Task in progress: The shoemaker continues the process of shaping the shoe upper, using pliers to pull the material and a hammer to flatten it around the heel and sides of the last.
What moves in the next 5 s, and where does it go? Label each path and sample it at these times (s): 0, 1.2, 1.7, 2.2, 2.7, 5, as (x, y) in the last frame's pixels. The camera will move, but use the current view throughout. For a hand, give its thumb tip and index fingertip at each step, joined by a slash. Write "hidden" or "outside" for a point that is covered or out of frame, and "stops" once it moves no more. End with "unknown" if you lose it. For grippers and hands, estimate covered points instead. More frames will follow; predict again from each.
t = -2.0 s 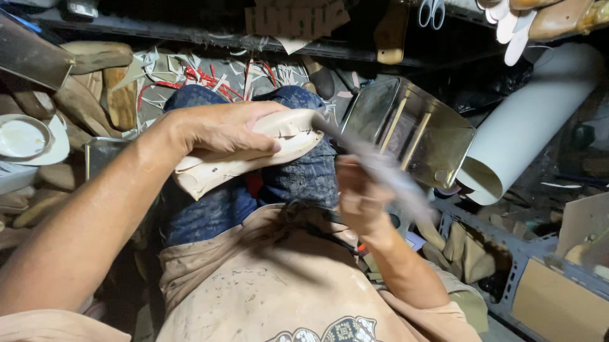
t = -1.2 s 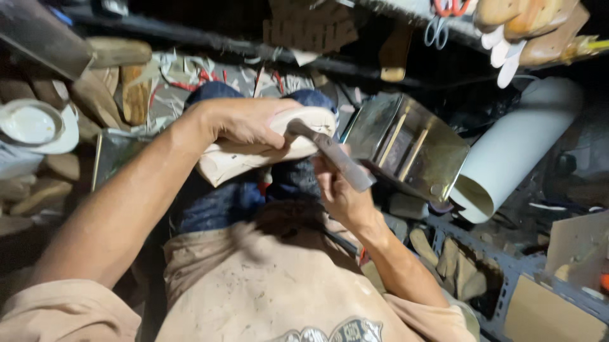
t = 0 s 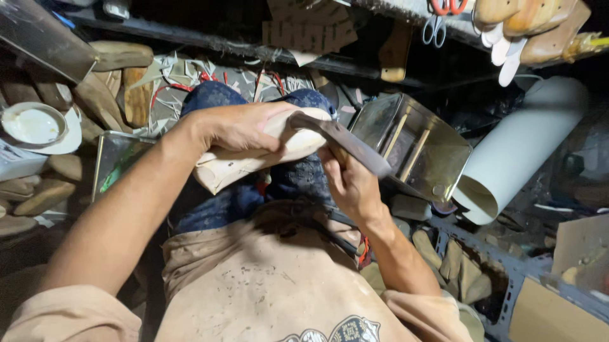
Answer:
beige shoe upper on wooden last: (265, 152) (258, 152) (262, 153) (298, 184) (292, 146) (266, 150)
cobbler's hammer with wooden handle: (340, 143) (368, 163) (389, 141) (410, 148) (395, 150) hidden
left hand: (292, 155)/(308, 118) (296, 172)/(299, 143) (295, 177)/(291, 141) (269, 227)/(280, 162) (283, 187)/(266, 140) (272, 182)/(267, 162)
right hand: (324, 157)/(319, 151) (353, 174)/(350, 185) (367, 157)/(370, 173) (384, 163)/(386, 183) (358, 166)/(357, 184) outside

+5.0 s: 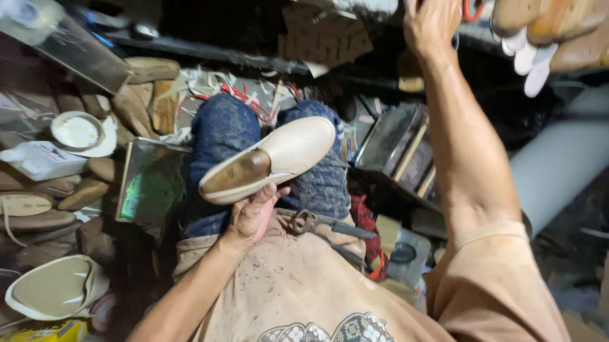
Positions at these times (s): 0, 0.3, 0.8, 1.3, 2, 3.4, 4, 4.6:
beige shoe upper on wooden last: (269, 161) (210, 150) (182, 177) (183, 177) (276, 192) (273, 261) (269, 252) (183, 174)
cobbler's hammer with wooden handle: hidden outside (407, 22) (407, 22) outside outside (321, 280) outside
dark metal pliers: (325, 231) (325, 231) (325, 228) (341, 221) (331, 258) stops
left hand: (273, 193)/(271, 173) (163, 149)/(213, 116) (121, 177)/(188, 150) (122, 177)/(189, 150) (251, 167)/(283, 162) (256, 243)/(280, 247) (241, 222)/(280, 212) (128, 162)/(194, 145)
right hand: outside (395, 52)/(404, 30) (339, 230)/(350, 223) (349, 236)/(329, 228) (401, 11)/outside outside/(277, 333) (345, 278)/(313, 258) outside

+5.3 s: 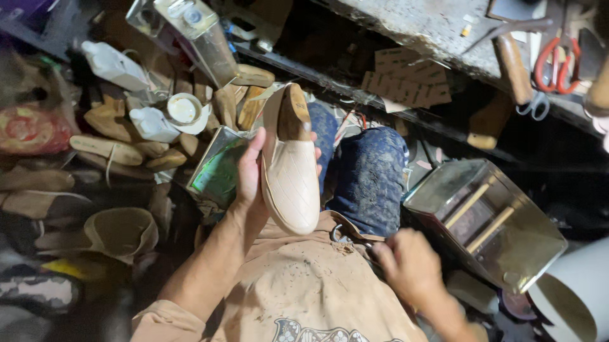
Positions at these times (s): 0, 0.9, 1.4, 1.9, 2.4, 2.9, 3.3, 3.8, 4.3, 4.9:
beige shoe upper on wooden last: (290, 160) (367, 183) (384, 180) (386, 189) (353, 181) (374, 177) (375, 178) (379, 183) (379, 180) (374, 182)
dark metal pliers: (362, 243) (428, 214) (417, 190) (423, 205) (423, 229) (402, 202) (415, 192) (410, 197) (402, 192) (396, 201)
left hand: (263, 138)/(304, 137) (376, 181)/(367, 158) (376, 187)/(385, 163) (377, 208)/(391, 172) (364, 185)/(357, 150) (370, 181)/(375, 159) (373, 195)/(382, 163) (369, 200)/(383, 167) (369, 193)/(380, 168) (372, 197)/(379, 167)
right hand: (382, 246)/(393, 245) (405, 235)/(400, 242) (409, 214)/(392, 226) (438, 243)/(432, 232) (411, 255)/(403, 243) (395, 232)/(390, 238) (410, 221)/(398, 233) (413, 232)/(413, 222) (439, 224)/(425, 204) (422, 226)/(412, 209)

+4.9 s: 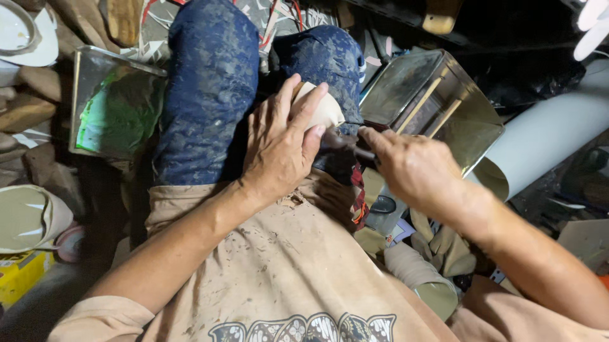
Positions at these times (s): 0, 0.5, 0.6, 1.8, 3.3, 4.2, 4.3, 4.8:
beige shoe upper on wooden last: (319, 114) (318, 113) (321, 115) (331, 112) (332, 114) (319, 119) (315, 120) (303, 105)
dark metal pliers: (352, 146) (355, 145) (351, 153) (365, 141) (350, 157) (325, 170) stops
left hand: (319, 134)/(323, 90) (325, 131)/(326, 94) (326, 132)/(327, 95) (335, 132)/(343, 97) (338, 126)/(335, 94) (329, 134)/(324, 96) (330, 131)/(313, 81) (329, 125)/(312, 92)
right hand: (382, 158)/(368, 136) (394, 161)/(378, 135) (385, 173)/(374, 151) (395, 156)/(384, 139) (350, 179)/(357, 189) outside/(437, 2) outside (363, 128)/(360, 123)

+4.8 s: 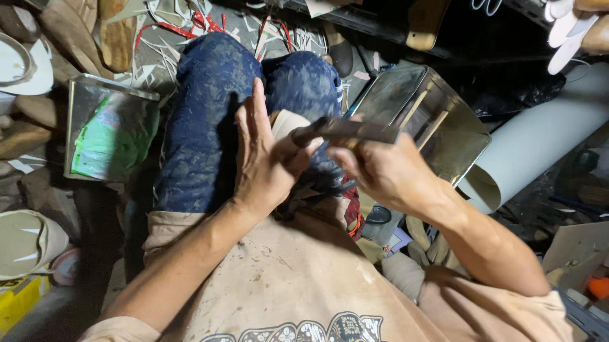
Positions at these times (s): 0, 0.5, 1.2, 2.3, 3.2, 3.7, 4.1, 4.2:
beige shoe upper on wooden last: (288, 133) (278, 139) (274, 158) (258, 143) (249, 144) (249, 145) (263, 135) (264, 137)
cobbler's hammer with wooden handle: (343, 133) (355, 101) (355, 155) (369, 149) (345, 142) (354, 155) (401, 154) (400, 155)
left hand: (313, 150)/(297, 121) (305, 144)/(245, 84) (294, 132)/(285, 98) (293, 153)/(270, 112) (295, 160)/(270, 106) (293, 157)/(271, 107) (326, 141)/(288, 108) (326, 142)/(288, 110)
right hand: (344, 155)/(342, 150) (349, 121)/(360, 137) (326, 167)/(323, 157) (346, 172)/(339, 158) (327, 155)/(343, 152) (350, 161)/(358, 153) (382, 165)/(382, 153) (381, 166)/(380, 155)

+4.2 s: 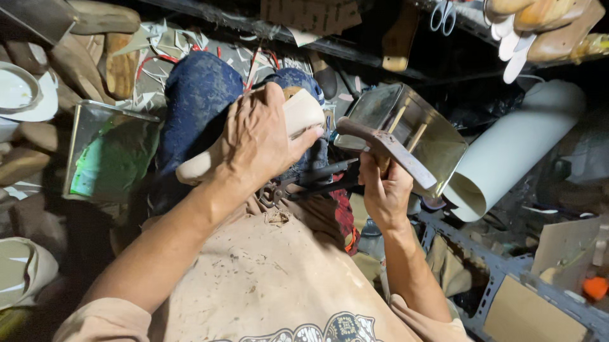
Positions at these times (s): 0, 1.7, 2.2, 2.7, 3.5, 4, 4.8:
beige shoe upper on wooden last: (262, 135) (295, 128) (270, 126) (271, 139) (301, 153) (294, 198) (215, 124)
cobbler's hammer with wooden handle: (384, 149) (434, 30) (440, 4) stops
dark metal pliers: (303, 184) (303, 184) (303, 184) (303, 184) (351, 203) (335, 191) (284, 182)
left hand: (317, 138)/(282, 110) (319, 125)/(285, 69) (262, 93)/(282, 57) (285, 108)/(282, 81) (302, 178)/(304, 123) (305, 243)/(272, 186) (224, 142)/(167, 68)
right hand: (368, 159)/(366, 149) (410, 52)/(414, 50) (362, 16)/outside (300, 116)/(299, 99) (340, 222)/(328, 223) (325, 222)/(323, 213) (293, 209)/(277, 199)

